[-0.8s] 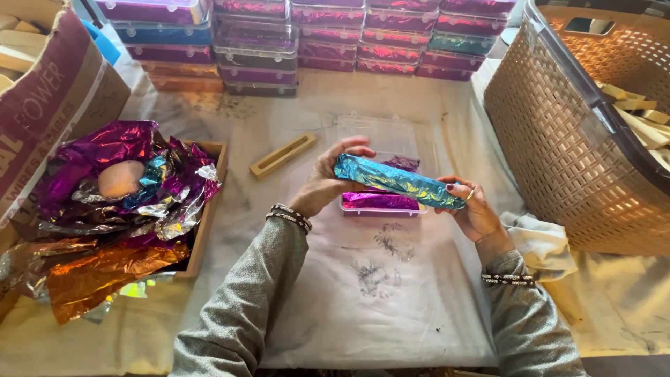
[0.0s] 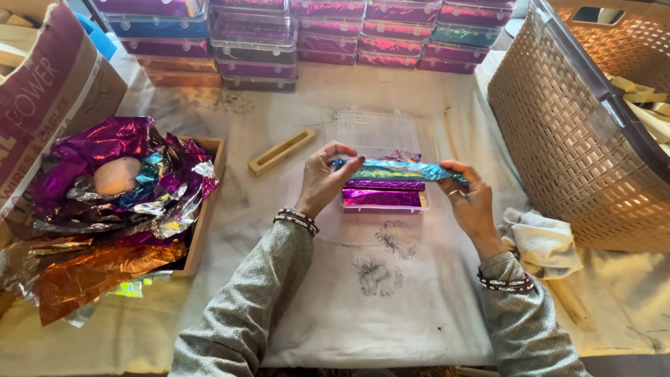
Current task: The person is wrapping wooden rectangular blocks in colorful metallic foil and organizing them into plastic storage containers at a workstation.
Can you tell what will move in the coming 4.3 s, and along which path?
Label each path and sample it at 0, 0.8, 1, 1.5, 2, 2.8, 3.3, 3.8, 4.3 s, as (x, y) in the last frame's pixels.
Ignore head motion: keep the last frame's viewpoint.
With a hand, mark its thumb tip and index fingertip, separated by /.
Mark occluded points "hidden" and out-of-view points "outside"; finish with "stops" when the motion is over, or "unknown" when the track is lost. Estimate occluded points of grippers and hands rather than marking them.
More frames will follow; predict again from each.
clear plastic container with hinged lid: (384, 188) (395, 197) stops
left hand: (361, 163)/(355, 159) (345, 167)/(362, 164) (361, 174)/(360, 171) (358, 174)/(365, 172) (357, 173)/(359, 165) (357, 174)/(344, 146) (347, 178)/(350, 149) (354, 180)/(345, 144) (354, 181)/(352, 145)
right hand: (439, 179)/(441, 163) (440, 177)/(437, 166) (440, 177)/(437, 165) (434, 175)/(430, 165) (431, 178)/(430, 170) (426, 179)/(437, 173) (440, 178)/(437, 172) (431, 180)/(431, 176) (445, 178)/(440, 172)

